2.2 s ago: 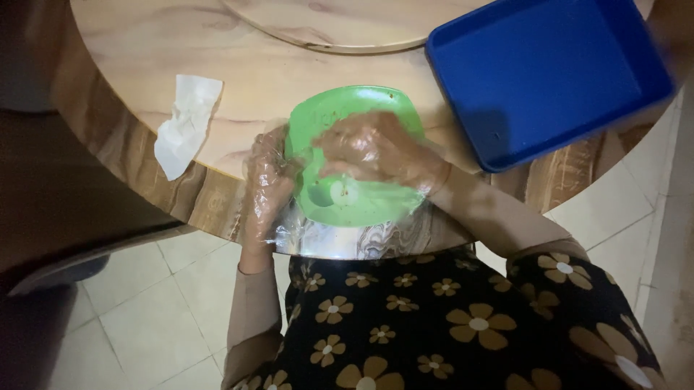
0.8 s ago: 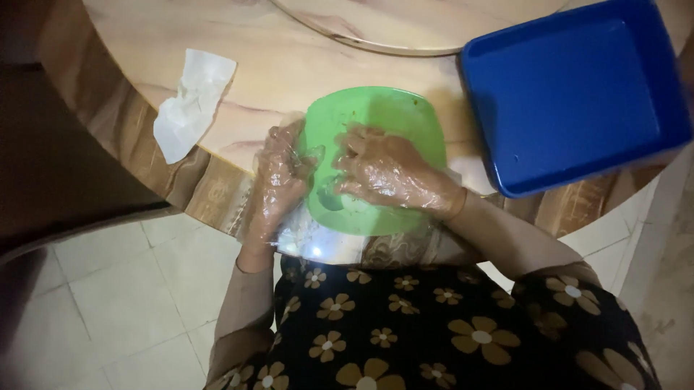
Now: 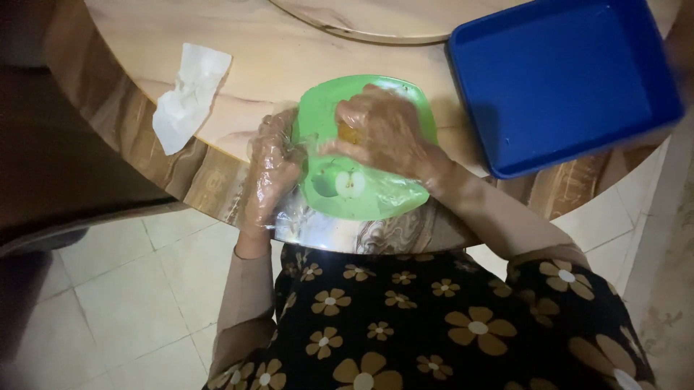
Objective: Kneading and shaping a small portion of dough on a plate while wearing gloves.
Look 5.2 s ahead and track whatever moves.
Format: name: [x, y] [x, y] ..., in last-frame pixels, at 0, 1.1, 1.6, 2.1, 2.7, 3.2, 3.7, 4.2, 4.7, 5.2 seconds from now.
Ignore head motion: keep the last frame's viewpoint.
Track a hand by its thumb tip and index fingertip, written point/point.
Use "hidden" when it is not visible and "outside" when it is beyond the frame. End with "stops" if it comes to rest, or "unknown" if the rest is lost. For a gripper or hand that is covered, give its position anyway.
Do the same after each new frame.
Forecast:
small lump of orange-brown dough: [351, 132] [347, 142] [355, 149] [377, 151] [383, 144] [364, 148] [339, 155] [371, 146] hidden hidden
left hand: [312, 141]/[299, 112] [304, 146]/[299, 110] [319, 142]/[305, 112] [386, 165]/[373, 125] [377, 142]/[372, 135] [355, 170]/[349, 137] [314, 158]/[315, 119] [316, 144]/[320, 110] [392, 125]/[384, 128] [397, 109]/[394, 118]
right hand: [321, 144]/[347, 128] [329, 152]/[353, 139] [354, 126]/[351, 127] [371, 111]/[367, 115] [369, 107]/[364, 110] [360, 114]/[355, 108] [334, 165]/[333, 145] [345, 141]/[349, 141] [346, 154]/[354, 143] [345, 149]/[338, 129]

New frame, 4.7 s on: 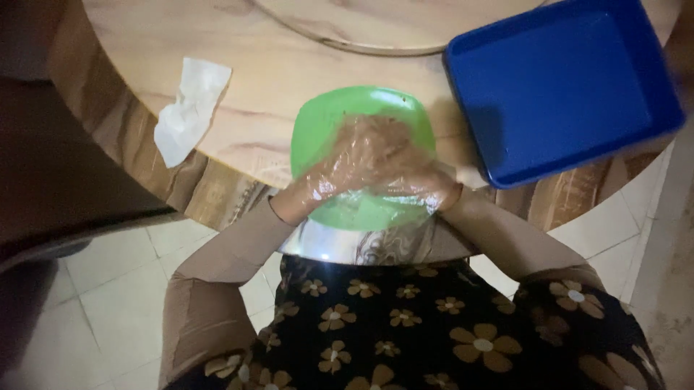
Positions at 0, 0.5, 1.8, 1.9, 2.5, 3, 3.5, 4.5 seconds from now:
small lump of orange-brown dough: hidden hidden [373, 141] [372, 138] [344, 171] [349, 161] [342, 151] [343, 169]
left hand: [393, 135]/[385, 138] [397, 120]/[395, 129] [372, 85]/[384, 101] [368, 84]/[383, 99] [348, 79]/[331, 93] [356, 91]/[349, 99] [360, 107]/[355, 101] [356, 100]/[348, 103]
right hand: [347, 165]/[355, 155] [346, 161]/[339, 142] [358, 163]/[347, 122] [362, 167]/[345, 116] [342, 163]/[343, 163] [330, 173]/[355, 160] [337, 171]/[349, 155] [340, 171]/[341, 163]

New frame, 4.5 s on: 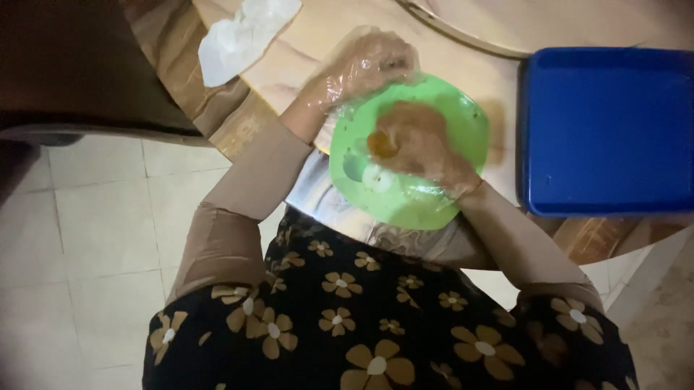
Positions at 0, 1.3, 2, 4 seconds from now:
small lump of orange-brown dough: [382, 144] [384, 135] [394, 127] [444, 115]
left hand: [417, 77]/[406, 79] [414, 76]/[402, 82] [422, 79]/[408, 88] [472, 119]/[430, 116]
right hand: [378, 145]/[381, 138] [413, 124]/[394, 141] [408, 147]/[394, 130] unknown

